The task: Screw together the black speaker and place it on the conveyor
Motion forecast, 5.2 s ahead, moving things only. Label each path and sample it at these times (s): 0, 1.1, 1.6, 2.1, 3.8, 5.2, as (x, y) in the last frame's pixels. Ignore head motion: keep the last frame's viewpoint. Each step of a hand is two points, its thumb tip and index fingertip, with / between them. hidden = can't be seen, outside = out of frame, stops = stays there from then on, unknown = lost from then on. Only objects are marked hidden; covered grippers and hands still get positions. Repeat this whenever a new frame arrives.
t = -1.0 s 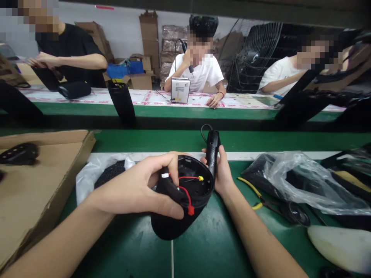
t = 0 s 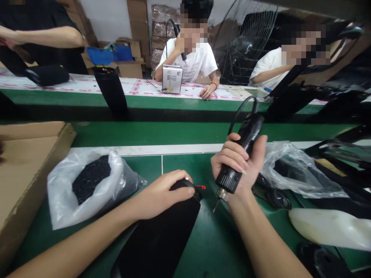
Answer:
black cylindrical speaker: (159, 236) (160, 236) (162, 246) (161, 249) (167, 253) (168, 259)
black electric screwdriver: (239, 156) (264, 167) (269, 196) (267, 188) (273, 193) (263, 127)
left hand: (196, 188)/(194, 191) (200, 191)/(205, 195) (201, 193)/(205, 197) (200, 194)/(204, 197) (198, 190)/(202, 199) (209, 202)/(212, 209)
right hand: (270, 138)/(241, 140) (297, 141)/(265, 144) (277, 142)/(249, 151) (308, 163)/(292, 159) (359, 182)/(315, 160) (212, 181)/(209, 152)

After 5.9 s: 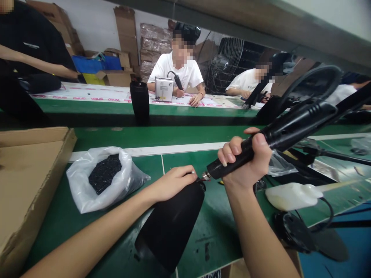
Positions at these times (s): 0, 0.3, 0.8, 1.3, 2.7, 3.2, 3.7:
black cylindrical speaker: (171, 224) (173, 225) (174, 225) (174, 221) (177, 230) (162, 219) (170, 218)
black electric screwdriver: (270, 139) (262, 127) (242, 108) (239, 136) (186, 121) (266, 134) (251, 137)
left hand: (200, 174)/(195, 184) (201, 177)/(199, 184) (202, 176)/(205, 181) (198, 173)/(195, 182) (205, 178)/(205, 173) (184, 168)/(185, 175) (197, 182)/(197, 185)
right hand: (256, 133)/(247, 134) (236, 130)/(233, 130) (205, 140)/(204, 135) (242, 127)/(228, 130) (180, 147)/(184, 139) (254, 137)/(240, 134) (253, 133)/(237, 133)

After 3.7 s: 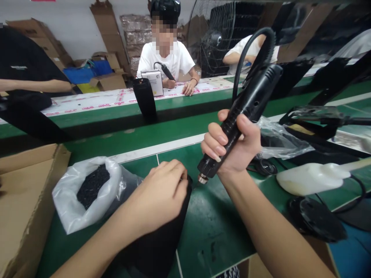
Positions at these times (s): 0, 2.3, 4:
black cylindrical speaker: (159, 228) (177, 234) (172, 236)
black electric screwdriver: (241, 122) hidden (227, 141)
left hand: (189, 182)/(189, 186) (189, 184)/(186, 188) (186, 188)/(182, 193)

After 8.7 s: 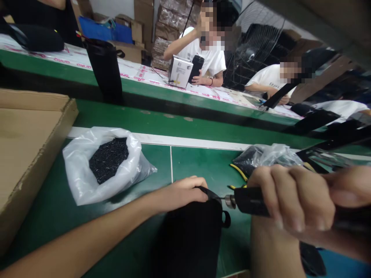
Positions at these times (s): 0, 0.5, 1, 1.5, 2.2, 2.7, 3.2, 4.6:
black cylindrical speaker: (190, 238) (190, 238) (189, 237) (195, 225) (198, 174) (207, 175) (201, 90) (203, 85)
black electric screwdriver: hidden hidden hidden (238, 157) (224, 155) (223, 154) (220, 154) (217, 152)
left hand: (207, 196)/(204, 199) (203, 199)/(206, 199) (209, 199)/(205, 199) (220, 199)/(200, 194) (204, 189)/(206, 123) (192, 182)/(210, 153) (202, 82)/(201, 74) unknown

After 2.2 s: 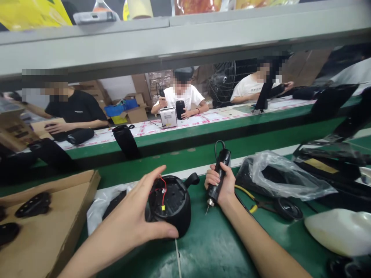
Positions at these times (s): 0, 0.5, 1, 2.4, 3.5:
black cylindrical speaker: (169, 207) (178, 206) (176, 132) (183, 124) (183, 124)
black cylindrical speaker: (126, 141) (126, 141) (126, 141) hidden (179, 202)
left hand: (174, 219)/(164, 166) (160, 215)/(178, 186) (174, 128)/(173, 122) unknown

